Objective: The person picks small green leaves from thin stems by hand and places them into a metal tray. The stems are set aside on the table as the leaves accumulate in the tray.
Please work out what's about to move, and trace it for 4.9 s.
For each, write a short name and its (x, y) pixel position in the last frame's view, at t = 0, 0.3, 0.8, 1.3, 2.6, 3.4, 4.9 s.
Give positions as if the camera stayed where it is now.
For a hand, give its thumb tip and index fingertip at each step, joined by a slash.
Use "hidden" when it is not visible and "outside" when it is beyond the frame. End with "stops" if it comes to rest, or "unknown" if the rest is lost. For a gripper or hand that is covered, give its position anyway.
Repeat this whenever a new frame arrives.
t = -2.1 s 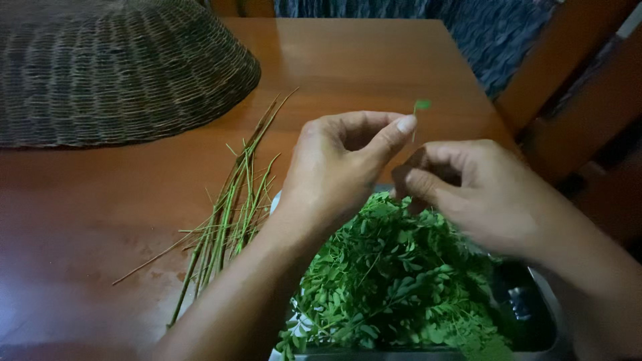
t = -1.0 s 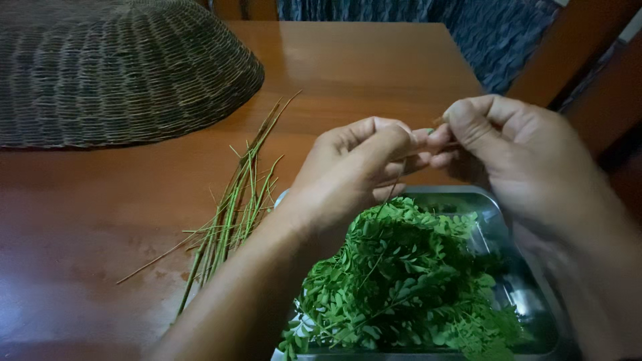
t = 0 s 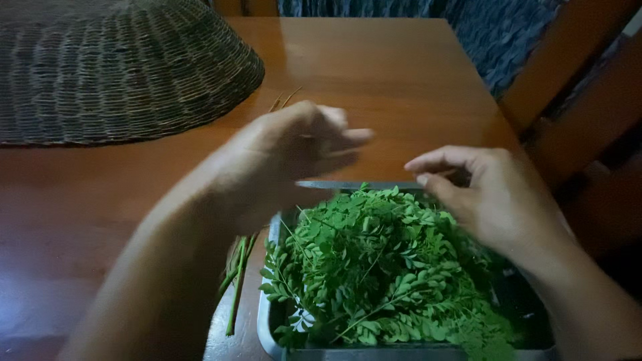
left hand: (319, 117)/(339, 136) (246, 146)/(235, 145) (241, 196)/(247, 182) (298, 160)/(305, 151) (368, 179)/(349, 147) (394, 142)/(400, 112) (383, 113)/(388, 111)
right hand: (428, 186)/(419, 179) (405, 190)/(409, 182) (347, 211)/(332, 191) (353, 212)/(349, 205) (421, 106)/(408, 107) (428, 101)/(419, 95) (434, 106)/(418, 117)

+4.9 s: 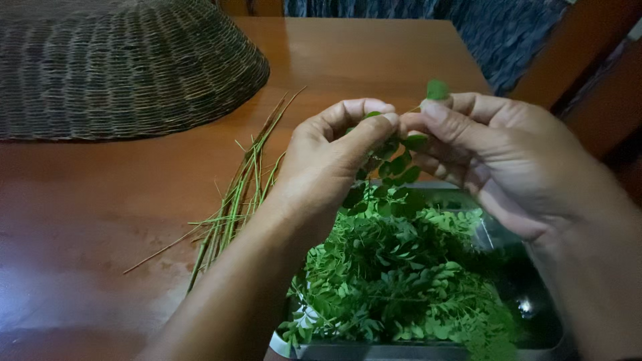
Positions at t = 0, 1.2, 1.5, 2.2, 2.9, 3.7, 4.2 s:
long leafy sprig: (393, 148) (389, 151) (397, 154) (401, 158) (406, 154) (407, 145) (417, 140)
left hand: (387, 115)/(392, 113) (385, 120)/(388, 120) (390, 129)/(393, 127) (397, 130)/(399, 128) (399, 132)/(400, 127) (405, 132)/(405, 130) (401, 139)/(404, 137)
right hand: (437, 108)/(421, 119) (427, 131)/(401, 138) (423, 122)/(408, 141) (428, 124)/(410, 137) (450, 101)/(424, 127) (434, 122)/(414, 140) (450, 108)/(437, 128)

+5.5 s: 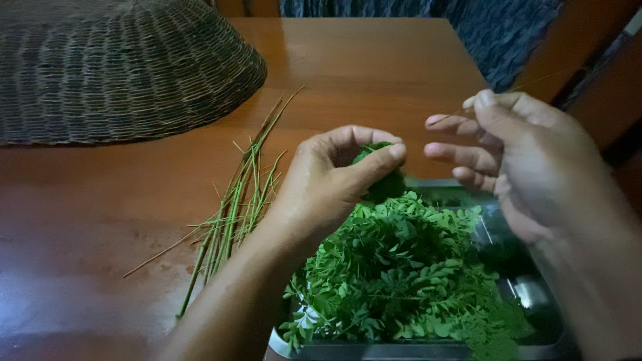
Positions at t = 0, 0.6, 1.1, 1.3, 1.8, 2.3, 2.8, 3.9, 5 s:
long leafy sprig: (480, 104) (424, 128) (305, 132) (276, 150) hidden hidden hidden hidden hidden
small leafy sprig: hidden hidden hidden hidden (362, 208) (379, 165) (398, 161) (363, 149) (366, 135)
left hand: (396, 151)/(396, 152) (387, 108)/(385, 118) (307, 136)/(309, 134) (274, 159)/(268, 154) (215, 196)/(225, 186) (262, 169)/(266, 156) (355, 153)/(356, 160) (380, 148)/(381, 147) (383, 141)/(362, 132)
right hand: (486, 99)/(469, 116) (415, 146)/(403, 162) (377, 190)/(377, 193) (368, 208)/(366, 191) (348, 227)/(347, 213) (370, 171)/(363, 163) (390, 170)/(376, 138) (387, 153)/(381, 158) (407, 126)/(391, 138)

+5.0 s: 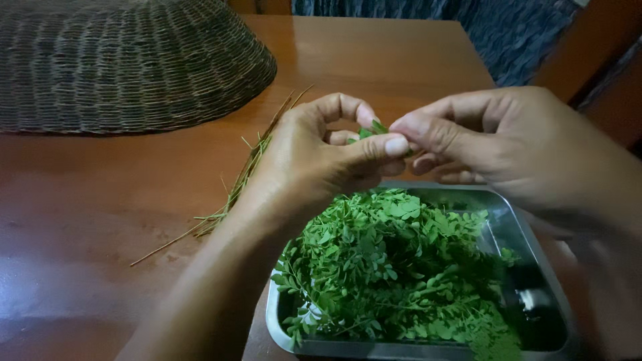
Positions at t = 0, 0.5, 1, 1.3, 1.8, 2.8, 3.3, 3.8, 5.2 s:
small leafy sprig: (377, 132) (395, 138) (395, 137) (399, 123) (407, 116) (422, 129) (419, 136) hidden hidden
left hand: (395, 138)/(373, 129) (386, 120)/(381, 127) (386, 115)/(394, 146) (393, 131)/(395, 128) (385, 115)/(387, 121) (407, 146)/(364, 159) (415, 138)/(410, 102) (405, 149)/(417, 131) (239, 172)/(250, 164)
right hand: (418, 124)/(401, 136) (428, 118)/(411, 142) (419, 136)/(414, 137) (424, 137)/(412, 143) (446, 111)/(426, 129) (435, 133)/(434, 135) (435, 131)/(433, 141) (437, 116)/(427, 119) (397, 190)/(402, 189)

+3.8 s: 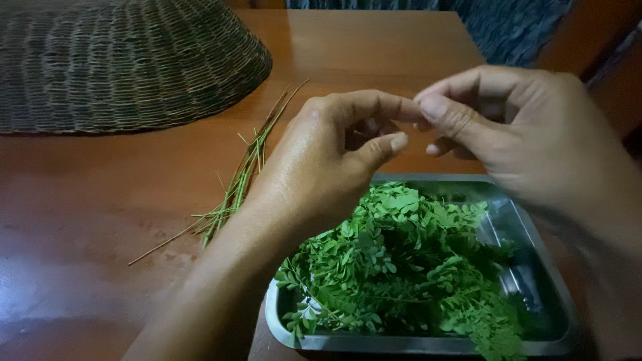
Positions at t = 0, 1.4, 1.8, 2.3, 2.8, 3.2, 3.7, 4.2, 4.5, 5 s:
short sprig with round leaves: hidden (384, 183) (383, 147) (393, 136) (391, 132) (412, 135) (387, 137) (383, 131) (418, 112) hidden
left hand: (402, 140)/(413, 122) (236, 169)/(247, 160) (257, 178)/(262, 170) (375, 143)/(368, 155) (371, 133)/(364, 149) (341, 104)/(334, 124) (351, 123)/(343, 134) (362, 124)/(355, 137) (382, 162)/(366, 163) (394, 134)/(412, 139)
right hand: (434, 107)/(424, 110) (395, 183)/(401, 182) (394, 150)/(388, 158) (409, 140)/(404, 157) (400, 137)/(389, 148) (421, 125)/(402, 134) (425, 133)/(404, 136) (398, 127)/(384, 142) (423, 109)/(406, 139) (423, 102)/(397, 109)

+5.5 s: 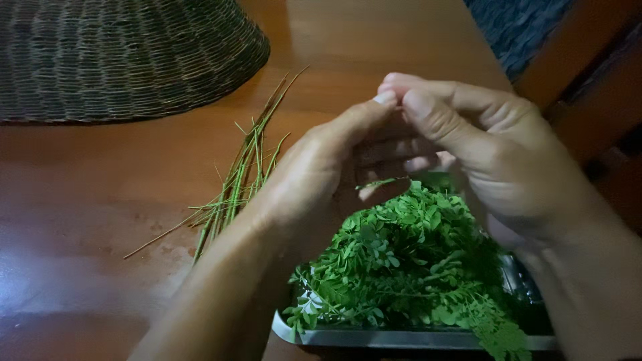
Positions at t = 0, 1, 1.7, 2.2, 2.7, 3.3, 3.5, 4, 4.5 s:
tiny green sprig: hidden hidden (369, 181) (381, 129) (398, 109) (418, 97) (418, 94) (429, 93) (420, 106)
left hand: (384, 97)/(423, 130) (282, 151)/(272, 160) (241, 190)/(245, 181) (384, 101)/(389, 105) (412, 115)/(405, 105) (400, 103)/(404, 104) (409, 98)/(411, 103) (395, 103)/(398, 109) (390, 72)/(405, 105)
right hand: (425, 104)/(393, 101) (371, 180)/(373, 167) (372, 176)/(378, 176) (398, 116)/(392, 118) (430, 106)/(425, 114) (449, 92)/(434, 109) (442, 96)/(418, 103) (461, 84)/(445, 100) (450, 93)/(436, 96)

